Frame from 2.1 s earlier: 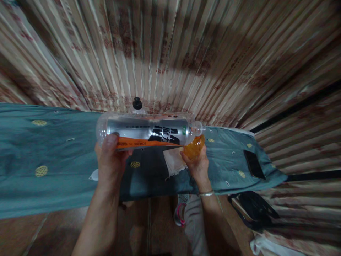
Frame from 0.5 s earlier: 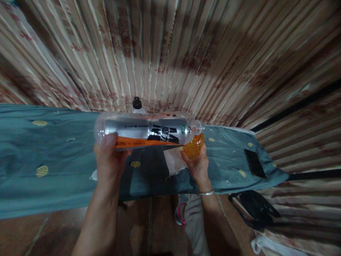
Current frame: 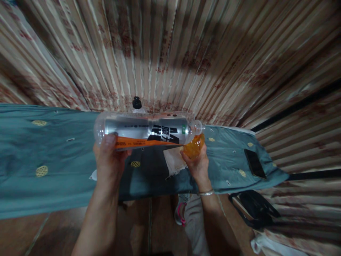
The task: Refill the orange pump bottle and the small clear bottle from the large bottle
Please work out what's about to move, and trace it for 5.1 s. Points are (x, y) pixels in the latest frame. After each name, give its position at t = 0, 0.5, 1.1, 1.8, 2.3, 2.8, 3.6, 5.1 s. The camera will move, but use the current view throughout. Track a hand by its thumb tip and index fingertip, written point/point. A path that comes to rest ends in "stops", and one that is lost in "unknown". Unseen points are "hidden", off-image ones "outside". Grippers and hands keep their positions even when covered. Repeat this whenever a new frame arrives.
left hand: (115, 132)/(119, 133) (115, 132)/(118, 132) (115, 131)/(118, 132) (116, 131)/(122, 136) (117, 130)/(124, 137) (118, 130)/(128, 140) (118, 130)/(128, 138) (121, 131)/(133, 141)

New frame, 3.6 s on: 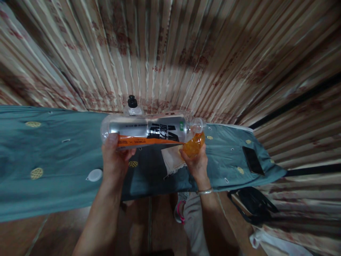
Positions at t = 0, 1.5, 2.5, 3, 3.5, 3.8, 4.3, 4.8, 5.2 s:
large clear bottle with silver and orange label: (148, 131) (148, 131) (148, 130) (148, 131) (147, 131) (147, 132) (145, 132) (143, 132) (140, 132)
left hand: (113, 130)/(124, 137) (115, 131)/(129, 141) (115, 132)/(128, 139) (113, 131)/(128, 142) (113, 131)/(126, 140) (113, 133)/(126, 141) (114, 134)/(125, 135) (111, 135)/(123, 139) (106, 134)/(123, 135)

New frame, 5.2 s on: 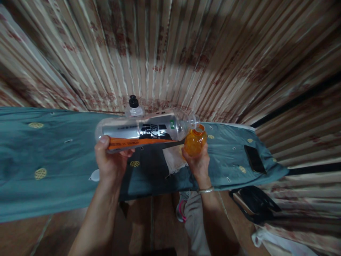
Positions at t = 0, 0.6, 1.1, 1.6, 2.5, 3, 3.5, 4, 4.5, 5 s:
left hand: (106, 135)/(123, 135) (107, 136)/(119, 137) (105, 136)/(118, 142) (102, 138)/(115, 143) (104, 137)/(115, 147) (105, 135)/(114, 147) (106, 136)/(115, 144) (105, 136)/(114, 145) (103, 136)/(112, 126) (106, 136)/(106, 116)

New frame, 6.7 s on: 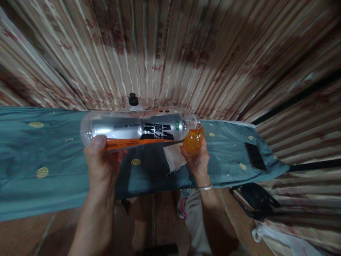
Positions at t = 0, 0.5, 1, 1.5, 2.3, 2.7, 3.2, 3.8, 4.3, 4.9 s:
left hand: (107, 133)/(103, 109) (105, 133)/(101, 113) (106, 134)/(102, 112) (104, 134)/(108, 121) (105, 133)/(104, 115) (103, 134)/(111, 133) (104, 134)/(108, 124) (105, 134)/(103, 113) (105, 134)/(106, 130) (104, 133)/(110, 132)

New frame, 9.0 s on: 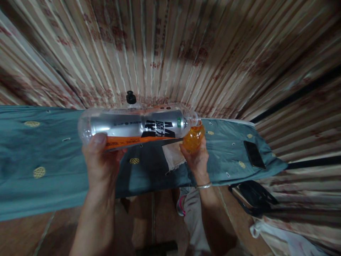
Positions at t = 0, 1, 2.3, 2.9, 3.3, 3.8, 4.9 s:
left hand: (104, 132)/(106, 130) (104, 133)/(104, 135) (105, 132)/(111, 127) (106, 131)/(116, 137) (106, 131)/(117, 139) (113, 131)/(116, 123) (113, 131)/(113, 116)

